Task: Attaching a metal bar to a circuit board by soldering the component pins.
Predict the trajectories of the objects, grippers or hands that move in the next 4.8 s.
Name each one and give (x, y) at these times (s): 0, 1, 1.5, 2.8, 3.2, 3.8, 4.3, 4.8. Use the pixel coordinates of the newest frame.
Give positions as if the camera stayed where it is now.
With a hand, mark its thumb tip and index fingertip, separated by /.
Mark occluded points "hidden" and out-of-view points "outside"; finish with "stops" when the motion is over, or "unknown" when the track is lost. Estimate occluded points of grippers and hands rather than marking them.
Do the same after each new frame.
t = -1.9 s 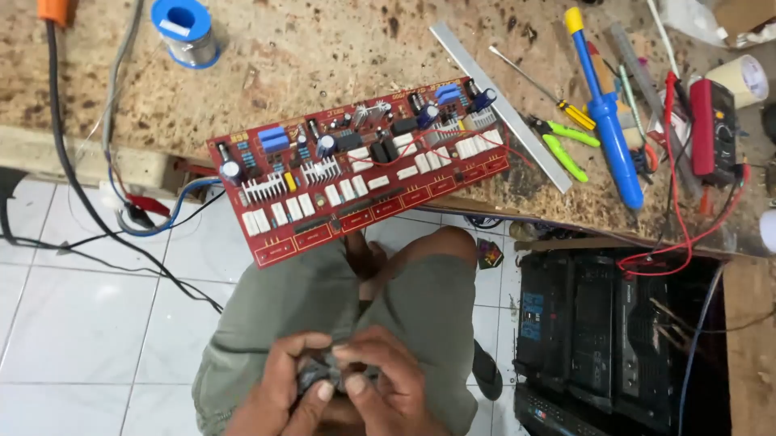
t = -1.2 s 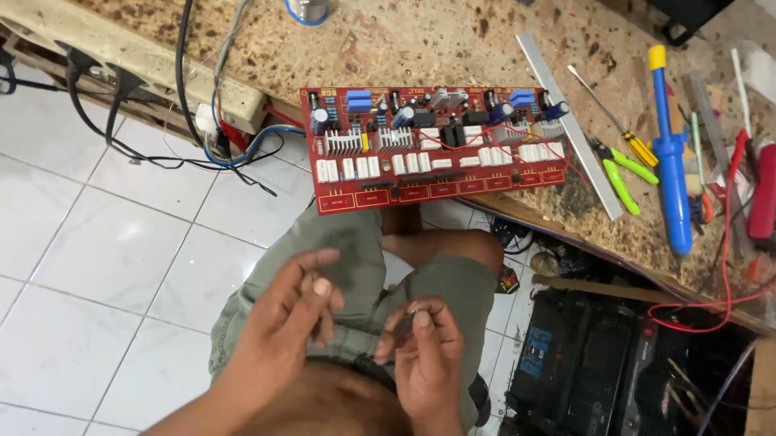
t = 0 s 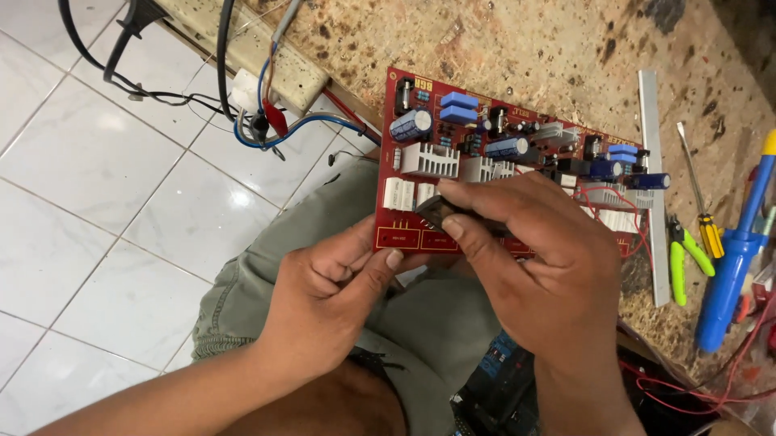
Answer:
red circuit board: (509, 170) (532, 186) (542, 191) (531, 181) (529, 178) (545, 179) stops
black power transistor with metal back: (441, 213) (448, 222) (437, 214) (408, 205) (407, 206) (429, 194) (416, 179) (417, 182)
left hand: (399, 250)/(428, 218) (440, 278)/(462, 242) (436, 274)/(466, 254) (407, 245)/(439, 265) (408, 240)/(427, 270) (419, 229)/(445, 192) (413, 213)/(454, 198) (418, 219)/(459, 203)
right hand: (453, 222)/(457, 181) (462, 233)/(459, 207) (450, 220)/(451, 203) (421, 211)/(410, 185) (423, 210)/(403, 184) (458, 208)/(442, 173) (446, 184)/(433, 181) (453, 208)/(429, 166)

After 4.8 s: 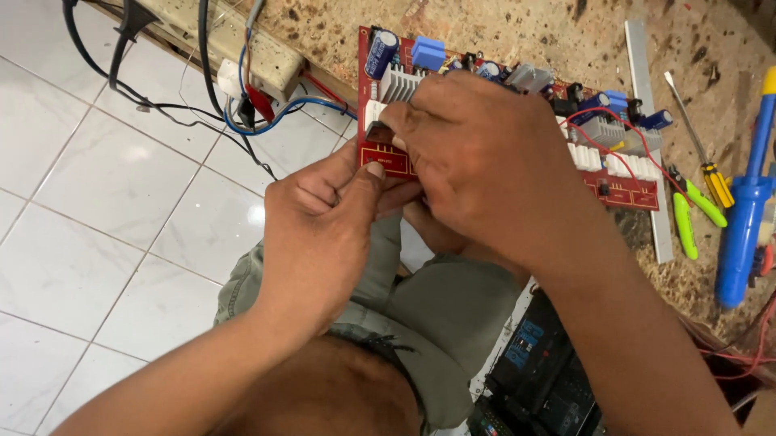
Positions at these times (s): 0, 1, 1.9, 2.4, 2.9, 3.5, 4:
red circuit board: (509, 121) (599, 67) (604, 56) (608, 45) (619, 47) (618, 58) (647, 18)
black power transistor with metal back: (381, 132) (427, 48) (424, 72) (422, 62) (417, 78) (417, 61) (423, 5)
left hand: (382, 163)/(419, 144) (412, 83)/outside (393, 56)/(437, 16) (396, 57)/outside (393, 64)/(423, 22) (397, 55)/(426, 5) (424, 30)/outside
right hand: (418, 154)/(390, 116) (534, 97)/(541, 21) (493, 74)/(459, 30) (481, 87)/(485, 8) (463, 123)/(487, 15) (508, 81)/(478, 21) (534, 34)/outside

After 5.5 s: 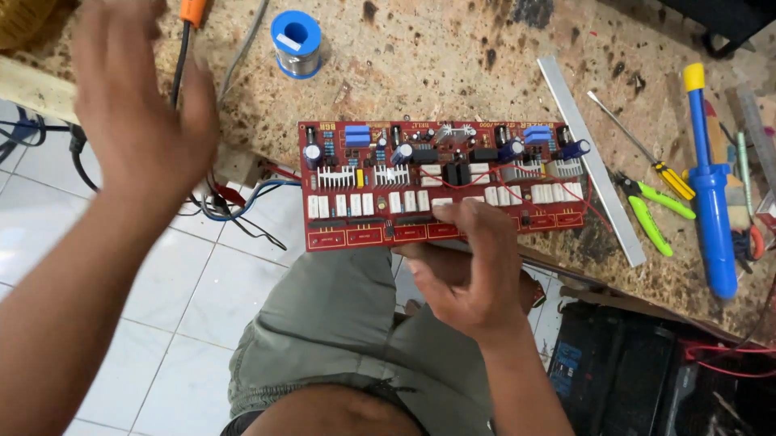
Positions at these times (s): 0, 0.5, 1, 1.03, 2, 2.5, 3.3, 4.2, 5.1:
red circuit board: (443, 182) (461, 194) (461, 194) (461, 194) (463, 184) (470, 183) (470, 184) (470, 166) (413, 78)
orange-handled soldering iron: (193, 12) (191, 66) (189, 144) (188, 151) (492, 244) (493, 236) (493, 236) (603, 162) (476, 162)
black power transistor with metal back: (326, 224) (326, 224) (326, 224) (326, 224) hidden hidden hidden (340, 187) hidden
left hand: (189, 64)/(165, 16) outside unknown
right hand: (416, 262)/(467, 212) (456, 380)/(478, 356) (396, 378)/(395, 360) (384, 375)/(391, 359) (425, 254)/(456, 264) (431, 245)/(459, 259) (431, 245)/(457, 257) (495, 195)/(541, 206) (523, 194)/(495, 163)

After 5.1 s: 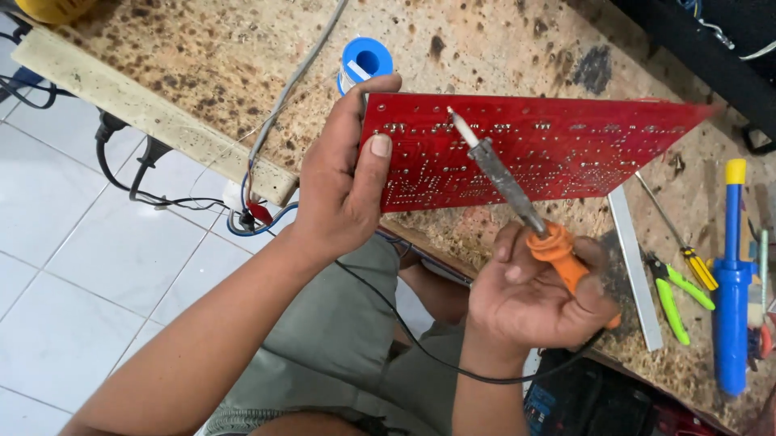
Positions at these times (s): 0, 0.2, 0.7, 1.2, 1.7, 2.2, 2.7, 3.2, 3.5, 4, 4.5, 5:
orange-handled soldering iron: (542, 233) (519, 227) (542, 236) (529, 223) (532, 219) stops
left hand: (378, 138)/(388, 85) (378, 135)/(392, 88) (415, 141)/(399, 85) stops
right hand: (594, 282)/(573, 247) (574, 267)/(553, 242) (591, 277)/(572, 253) (577, 259)/(562, 236) (582, 254)/(564, 232) stops

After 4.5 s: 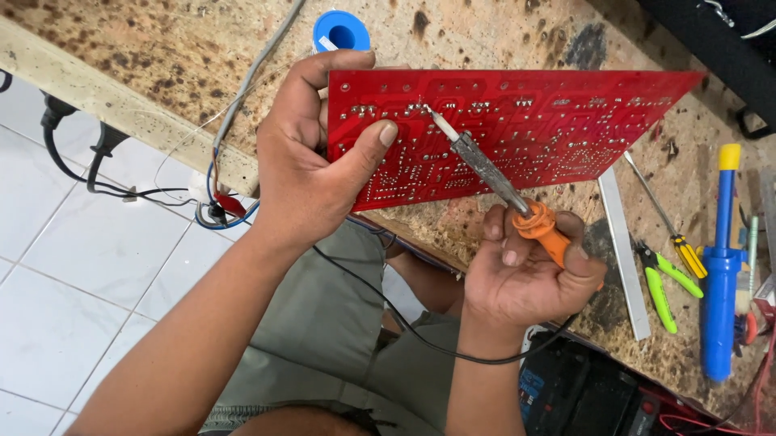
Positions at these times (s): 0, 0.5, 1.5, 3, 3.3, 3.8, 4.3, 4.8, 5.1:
red circuit board: (497, 133) (498, 135) (549, 236) (531, 162) (526, 160) (528, 164) stops
orange-handled soldering iron: (525, 211) (519, 210) (766, 297) (546, 240) (544, 236) (542, 233) stops
black power transistor with metal back: hidden hidden (392, 266) (370, 138) stops
left hand: (387, 123)/(364, 62) (385, 128)/(368, 68) (420, 287)/(405, 209) (432, 178)/(419, 188) (433, 180)/(425, 176) (433, 180)/(425, 184) (432, 180)/(426, 182) (433, 180)/(434, 177) (435, 180)/(435, 179)
right hand: (575, 247)/(556, 224) (572, 245)/(553, 222) (631, 331)/(713, 335) (604, 268)/(581, 267) (597, 261)/(580, 257) (593, 259)/(578, 250) stops

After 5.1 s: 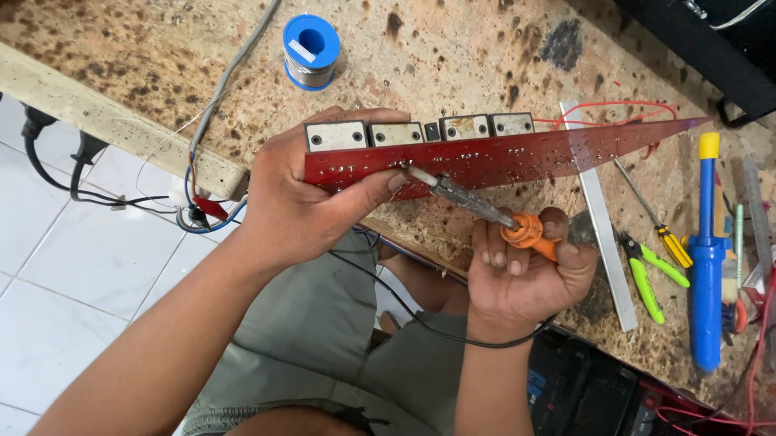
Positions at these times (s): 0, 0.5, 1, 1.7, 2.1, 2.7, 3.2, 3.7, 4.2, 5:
red circuit board: (489, 159) (488, 158) (488, 159) (487, 160) (485, 157) (481, 143) (467, 135) stops
orange-handled soldering iron: (510, 223) (516, 224) (512, 227) (511, 224) (521, 226) (532, 225) (491, 243) (469, 234) (452, 241) (432, 248)
black power transistor with metal back: (336, 137) (335, 135) (335, 134) (335, 137) (334, 133) (332, 99) hidden hidden hidden hidden
left hand: (399, 174)/(400, 173) (398, 173)/(395, 175) (395, 172)/(397, 169) (398, 176)/(401, 170) (396, 172)/(394, 167) (398, 146)/(399, 116) (378, 133)/(375, 123) (372, 131)/(371, 122) (372, 129)/(368, 120) (366, 127)/(364, 120)
right hand: (561, 244)/(546, 240) (563, 248)/(550, 241) (562, 249)/(545, 243) (561, 244)/(545, 241) (567, 249)/(551, 242) (573, 254)/(563, 242) (530, 297)/(519, 275) (505, 287)/(493, 267) (476, 297)/(465, 276) (448, 311)/(443, 283)

